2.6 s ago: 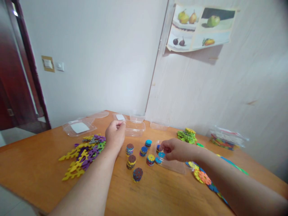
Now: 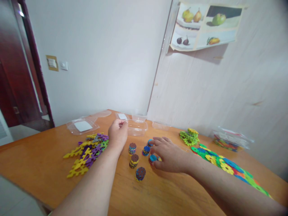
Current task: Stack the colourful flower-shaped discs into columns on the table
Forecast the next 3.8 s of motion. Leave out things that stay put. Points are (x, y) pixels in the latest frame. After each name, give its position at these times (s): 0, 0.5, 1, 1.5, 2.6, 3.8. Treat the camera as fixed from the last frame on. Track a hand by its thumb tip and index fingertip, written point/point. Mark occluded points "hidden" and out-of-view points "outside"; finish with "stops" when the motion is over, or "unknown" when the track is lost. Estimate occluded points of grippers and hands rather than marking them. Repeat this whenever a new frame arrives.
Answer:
light blue flower disc: (153, 158) (161, 146) (162, 158) (162, 158) hidden hidden
brown flower disc: hidden (153, 159) (153, 159) (153, 159) (163, 153) hidden
right hand: (154, 164)/(151, 158) (163, 151)/(160, 148) (166, 152)/(164, 150) (157, 164)/(155, 161) (168, 156)/(166, 153) (158, 164)/(153, 157)

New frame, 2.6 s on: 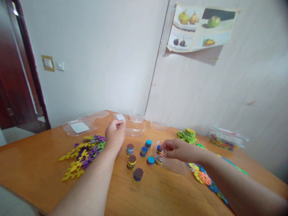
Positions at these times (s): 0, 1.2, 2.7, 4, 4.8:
brown flower disc: (161, 154) hidden (159, 159) (159, 159) hidden
light blue flower disc: (151, 160) (151, 159) (157, 174) (167, 152) (159, 160)
right hand: (166, 157)/(163, 153) (155, 164)/(150, 158) (162, 184)/(163, 183) (171, 153)/(171, 153) (163, 151)/(162, 152)

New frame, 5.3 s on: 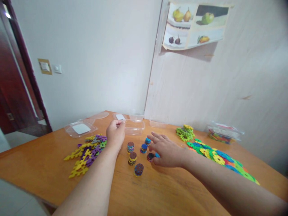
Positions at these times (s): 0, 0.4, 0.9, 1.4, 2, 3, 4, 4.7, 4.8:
black flower disc: (150, 156) (151, 153) (161, 149) (160, 150) hidden (159, 154) stops
pink flower disc: hidden (150, 157) (150, 157) (150, 157) (150, 157) (162, 143) (165, 158) (165, 154) (165, 152)
right hand: (154, 161)/(151, 153) (154, 158)/(151, 153) (165, 152)/(163, 149) (164, 156)/(163, 153) (154, 156)/(152, 153) (165, 146)/(162, 143) (169, 153)/(165, 151) (170, 158)/(168, 154) (170, 154)/(167, 152)

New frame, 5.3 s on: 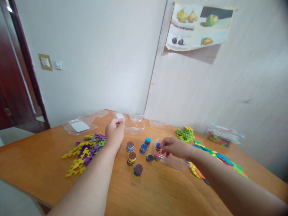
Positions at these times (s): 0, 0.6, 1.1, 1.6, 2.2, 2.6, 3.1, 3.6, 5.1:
black flower disc: (150, 157) (150, 157) (150, 157) (150, 157) (150, 157) (151, 155) (149, 153) (150, 151) (162, 155)
left hand: (124, 121)/(122, 123) (124, 121)/(122, 123) (123, 123)/(120, 124) (134, 126)/(131, 127) (152, 155)/(150, 152) (152, 160)/(151, 157) (151, 159)/(148, 159) (152, 150)/(145, 153) (148, 150)/(146, 151)
right hand: (164, 153)/(162, 151) (173, 152)/(175, 158) (191, 198)/(199, 210) (192, 199)/(198, 208) (191, 198)/(199, 207) (191, 198)/(197, 207) (191, 198)/(195, 206) (192, 197)/(199, 206) (192, 196)/(199, 206)

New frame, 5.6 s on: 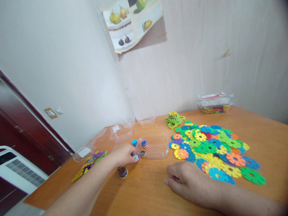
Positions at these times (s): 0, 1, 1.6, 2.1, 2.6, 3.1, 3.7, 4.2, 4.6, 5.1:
pale blue-white flower disc: (136, 157) (142, 147) (144, 149) hidden hidden hidden (143, 153) stops
left hand: (136, 160)/(133, 162) (141, 152)/(142, 148) (138, 150)/(141, 150) (148, 151)/(146, 150) (148, 152)/(147, 149) (145, 143)/(142, 144) (142, 149)/(142, 151) (140, 152)/(146, 154) (140, 146)/(144, 149) (128, 157)/(130, 156)

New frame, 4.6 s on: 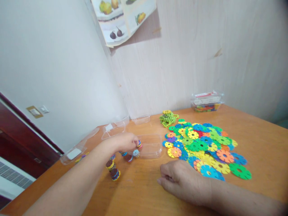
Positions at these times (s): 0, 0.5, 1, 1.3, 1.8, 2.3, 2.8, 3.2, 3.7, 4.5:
brown flower disc: (129, 157) (129, 157) (129, 157) (129, 156) (132, 146) (133, 149) hidden hidden hidden hidden
left hand: (133, 146)/(137, 149) (121, 158)/(123, 157) (126, 162)/(128, 162) (124, 161)/(128, 162) (133, 152)/(133, 151) (132, 155)/(132, 152) (134, 150)/(135, 153) (138, 152)/(137, 156) (131, 128)/(128, 136) (95, 138)/(96, 148)
right hand: (163, 181)/(171, 186) (163, 180)/(171, 185) (163, 180)/(171, 185) (163, 180)/(171, 186) (163, 180)/(171, 185) (163, 181)/(172, 186) (163, 181)/(171, 186) (162, 180)/(170, 186) (163, 180)/(171, 185) (144, 149)/(141, 148)

